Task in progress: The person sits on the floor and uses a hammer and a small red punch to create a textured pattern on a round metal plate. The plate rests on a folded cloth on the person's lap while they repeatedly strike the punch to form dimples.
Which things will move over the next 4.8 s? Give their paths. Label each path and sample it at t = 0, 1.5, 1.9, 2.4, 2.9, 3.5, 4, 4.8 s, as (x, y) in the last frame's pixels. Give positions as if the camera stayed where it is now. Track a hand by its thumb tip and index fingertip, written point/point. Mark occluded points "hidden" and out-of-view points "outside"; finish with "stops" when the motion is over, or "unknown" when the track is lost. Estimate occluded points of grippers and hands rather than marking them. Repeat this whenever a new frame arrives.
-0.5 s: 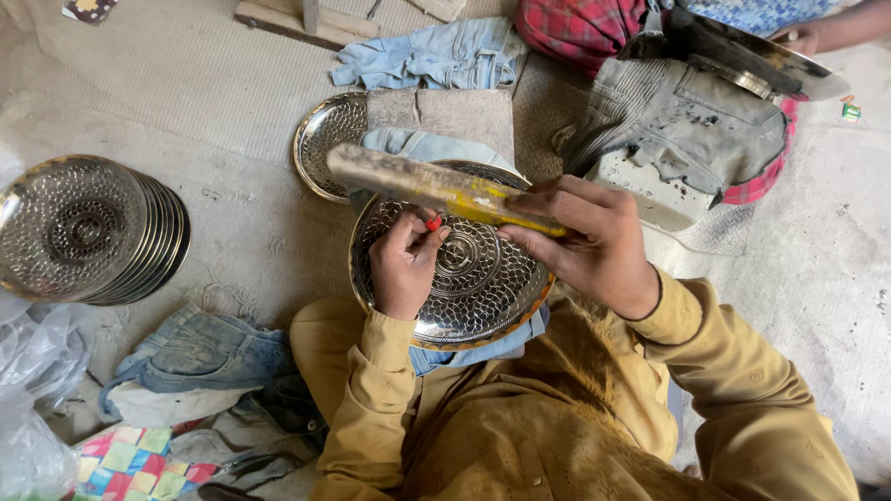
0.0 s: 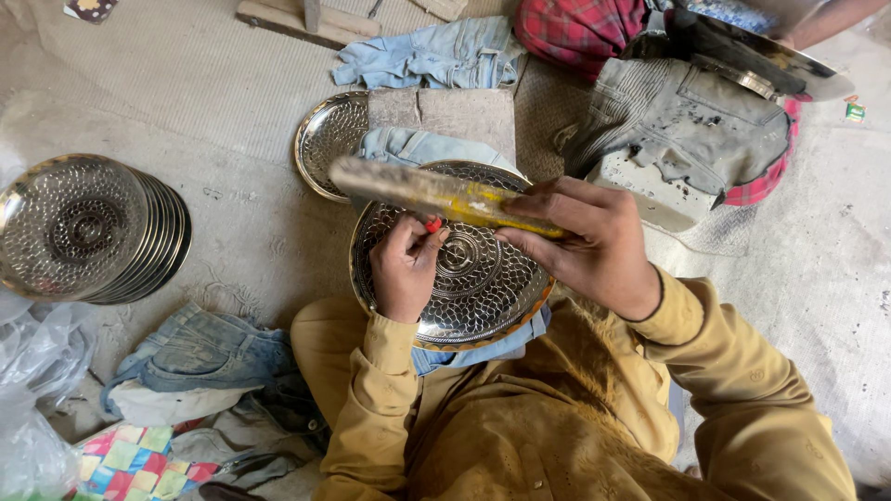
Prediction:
round textured metal plate: (454, 255) (454, 255) (454, 255) (454, 255) (454, 255) (454, 244) (449, 236) (460, 244)
flat hammer stick with yellow handle: (448, 196) (450, 214) (435, 213) (443, 218) (479, 203) (605, 127) (574, 232) (582, 243)
small red punch: (433, 225) (430, 232) (427, 233) (425, 232) (376, 253) (335, 292) (343, 160) (429, 192)
left hand: (446, 231)/(434, 230) (443, 234)/(432, 234) (442, 235)/(430, 235) (441, 232)/(429, 233) (397, 251)/(379, 249) (355, 292)/(334, 282) (344, 172)/(338, 148) (391, 234)/(389, 228)
right hand: (504, 243)/(508, 211) (498, 253)/(495, 216) (494, 256)/(493, 221) (488, 255)/(486, 221) (540, 266)/(573, 231) (546, 199)/(562, 194) (519, 281)/(540, 267) (535, 288)/(549, 277)

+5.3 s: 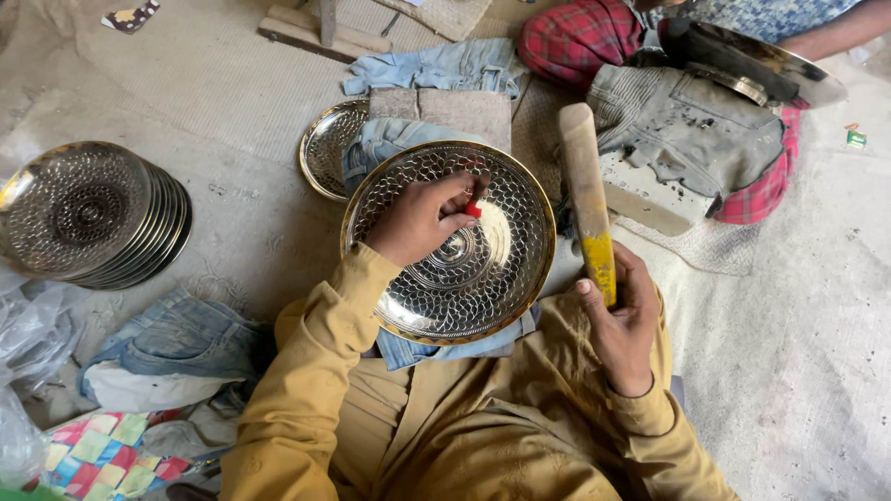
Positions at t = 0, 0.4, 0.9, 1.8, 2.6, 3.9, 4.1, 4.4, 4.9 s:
flat hammer stick with yellow handle: (589, 206) (564, 195) (553, 188) (536, 185) (528, 177) (513, 166) (512, 163) (513, 163) (507, 170)
small red punch: (473, 209) (484, 206) (480, 205) (475, 201) (469, 200) (463, 199) stops
left hand: (478, 221)/(484, 182) (482, 221)/(499, 183) (480, 222)/(489, 189) (476, 219)/(482, 189) (472, 216)/(475, 189) (467, 214)/(465, 192) (467, 211)/(470, 182) (465, 215)/(466, 182) (464, 211)/(461, 188)
right hand: (579, 281)/(602, 244) (587, 258)/(601, 227) (580, 249)/(596, 219) (572, 234)/(588, 203) (567, 227)/(581, 195) (557, 216)/(577, 183) (555, 214)/(575, 180) (550, 216)/(571, 182) (550, 211)/(559, 182)

